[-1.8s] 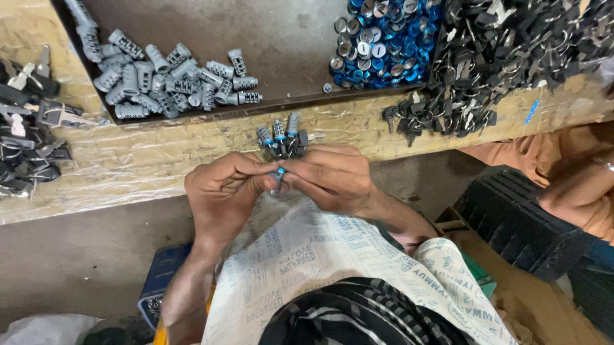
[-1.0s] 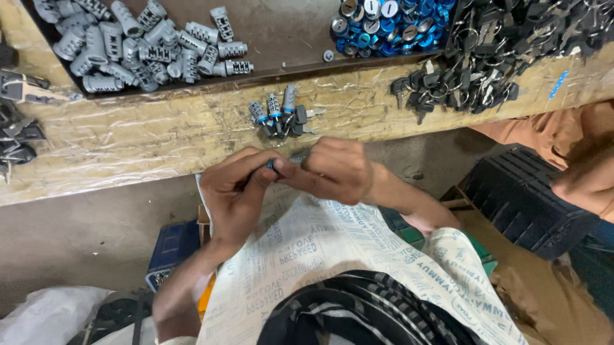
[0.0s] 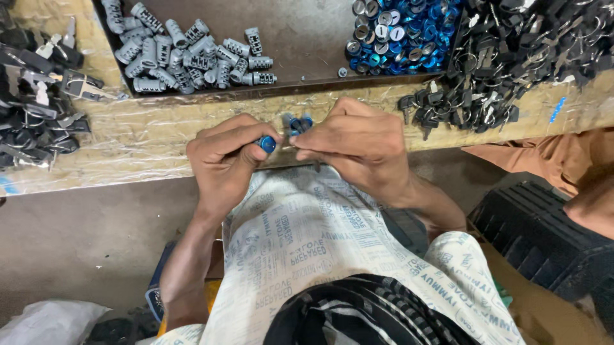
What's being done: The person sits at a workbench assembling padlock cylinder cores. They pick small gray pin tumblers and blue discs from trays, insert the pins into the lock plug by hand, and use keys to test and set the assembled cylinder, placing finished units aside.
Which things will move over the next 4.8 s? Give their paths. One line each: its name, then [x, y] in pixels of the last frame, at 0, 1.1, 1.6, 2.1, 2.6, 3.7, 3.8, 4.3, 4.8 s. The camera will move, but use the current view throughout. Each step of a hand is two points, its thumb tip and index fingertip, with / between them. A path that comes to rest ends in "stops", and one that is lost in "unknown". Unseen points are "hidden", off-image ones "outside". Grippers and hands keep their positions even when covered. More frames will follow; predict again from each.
black key bunch with lock cylinders: [300, 127] [306, 136] [296, 160] [297, 141] [281, 132] stops
gray lock plug: [262, 146] [279, 156] hidden hidden hidden hidden hidden hidden hidden
blue disc cap: [268, 144] [285, 155] hidden hidden hidden hidden hidden hidden hidden
tiny metal shutter piece: hidden hidden hidden hidden hidden [241, 111] [245, 106] [273, 121] [278, 129]
left hand: [273, 143]/[274, 132] [270, 156]/[278, 142] [285, 143]/[291, 138] [280, 141]/[301, 125] [252, 128]/[256, 117] [234, 110]/[243, 105] [236, 107]/[245, 104] [267, 122]/[268, 120] [271, 126]/[270, 126]
right hand: [307, 156]/[299, 140] [316, 161]/[298, 145] [304, 143]/[292, 122] [350, 83]/[344, 78] outside outside outside [280, 121]/[284, 113] [285, 125]/[289, 118]

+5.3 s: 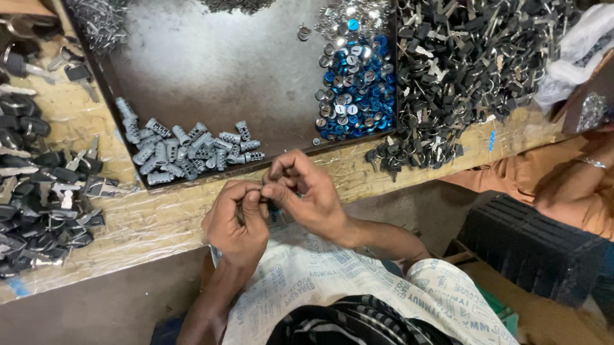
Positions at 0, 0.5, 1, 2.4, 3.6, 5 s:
gray lock plug: hidden hidden hidden hidden [265, 170] [309, 224]
tiny metal shutter piece: [261, 192] [228, 187] [221, 184] [253, 187] [244, 180] [302, 219]
left hand: [257, 187]/[257, 187] [226, 191]/[232, 191] [220, 187]/[228, 188] [245, 186]/[253, 181] [241, 182]/[254, 188] [300, 224]/[297, 229]
right hand: [268, 188]/[273, 178] [215, 24]/[209, 18] [191, 24]/[177, 12] [258, 189]/[259, 177] [268, 169]/[260, 149] [309, 230]/[315, 217]

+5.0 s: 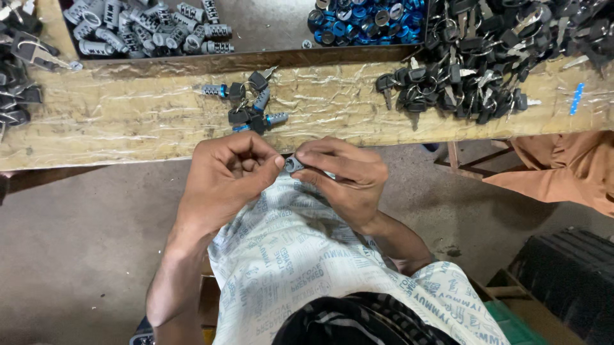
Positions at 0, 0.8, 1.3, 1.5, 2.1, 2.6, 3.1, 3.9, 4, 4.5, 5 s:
black key bunch with lock cylinders: [248, 105] [248, 105] [248, 105] [248, 105] [248, 105] [248, 105] [248, 105] [284, 124] [284, 128] [280, 138] outside
gray lock plug: [294, 165] [255, 148] [214, 128] [223, 132] [259, 157] [274, 200] [196, 149] [213, 132] [211, 129] [240, 142] hidden
blue disc cap: outside outside outside outside [262, 145] [228, 146] [200, 147] [221, 131] [220, 130] [247, 142] hidden
left hand: [281, 162]/[277, 168] [255, 144]/[254, 141] [210, 123]/[206, 118] [221, 131]/[217, 124] [253, 155]/[249, 149] [286, 192]/[292, 183] [199, 146]/[206, 140] [206, 128]/[230, 123] [210, 128]/[226, 120] [241, 144]/[238, 123] [192, 110]/[204, 101]
right hand: [293, 175]/[300, 156] [251, 167]/[261, 145] unknown

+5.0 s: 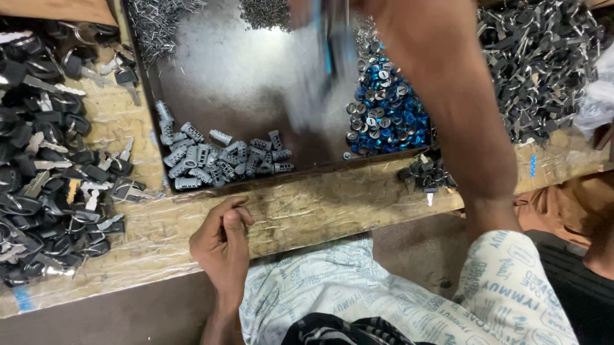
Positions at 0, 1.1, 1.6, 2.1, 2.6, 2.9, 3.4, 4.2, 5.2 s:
tiny metal shutter piece: hidden [318, 204] [268, 196] [284, 212] [271, 202] [269, 203] [267, 199] [328, 214] [281, 197]
left hand: [239, 209]/[246, 198] [306, 215]/[305, 203] [265, 197]/[269, 195] [279, 210]/[280, 214] [266, 203]/[271, 204] [264, 202]/[269, 205] [264, 200]/[268, 203] [322, 213]/[320, 211] [279, 198]/[280, 199]
right hand: [321, 72]/[300, 40] [333, 186]/[330, 179] [309, 113]/[302, 107] [280, 28]/[284, 31] [262, 41]/[261, 38] [297, 57]/[295, 53] [313, 70]/[316, 78] [339, 207]/[333, 212] [277, 41]/[272, 35]

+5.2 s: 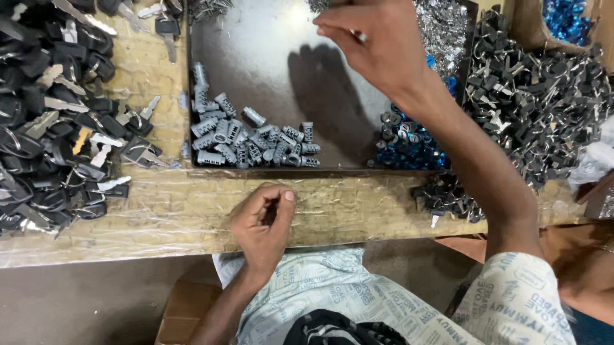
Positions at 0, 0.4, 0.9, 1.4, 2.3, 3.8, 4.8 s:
gray lock plug: hidden hidden hidden hidden hidden [324, 112] [325, 212]
tiny metal shutter piece: [293, 193] [306, 197] [307, 196] [314, 204] [318, 215] [290, 191] [316, 209]
left hand: [290, 193]/[291, 194] [303, 197]/[302, 197] [305, 196]/[304, 195] [304, 203]/[311, 203] [309, 214]/[318, 215] [290, 195]/[295, 197] [312, 210]/[311, 215]
right hand: [328, 33]/[324, 26] [296, 13]/[280, 8] [286, 11]/[291, 10] [323, 197]/[329, 191] [325, 211]/[332, 214] [326, 127]/[326, 109] [323, 218]/[340, 210]

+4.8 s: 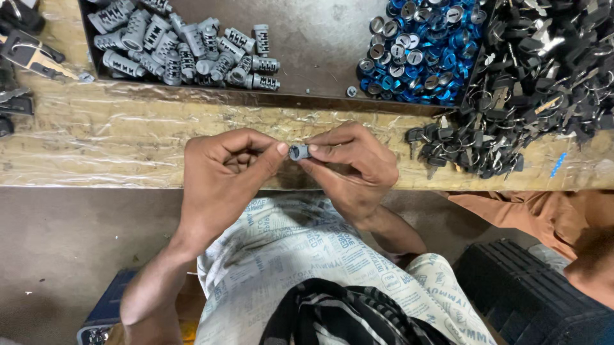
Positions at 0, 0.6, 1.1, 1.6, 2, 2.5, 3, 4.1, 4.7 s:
gray lock plug: [299, 151] [291, 155] [258, 152] [263, 151] [280, 159] [277, 168] hidden [269, 162] [276, 164]
blue disc cap: hidden hidden hidden hidden [349, 30] [291, 164] hidden [276, 159] [282, 162]
bunch of black-headed keys: hidden hidden hidden hidden hidden hidden hidden [331, 179] [314, 173]
left hand: [282, 148]/[283, 154] [281, 149]/[278, 143] [255, 153]/[250, 146] [261, 149]/[259, 135] [278, 154]/[278, 143] [275, 165]/[273, 160] [261, 199]/[269, 179] [280, 157]/[277, 153] [284, 161]/[287, 161]
right hand: [298, 159]/[316, 149] [293, 166]/[306, 156] [273, 177]/[279, 161] [378, 27]/[386, 16] [369, 47]/[376, 21] [299, 175]/[310, 158] [276, 216]/[294, 191] [328, 181]/[342, 158] [318, 174]/[329, 166]

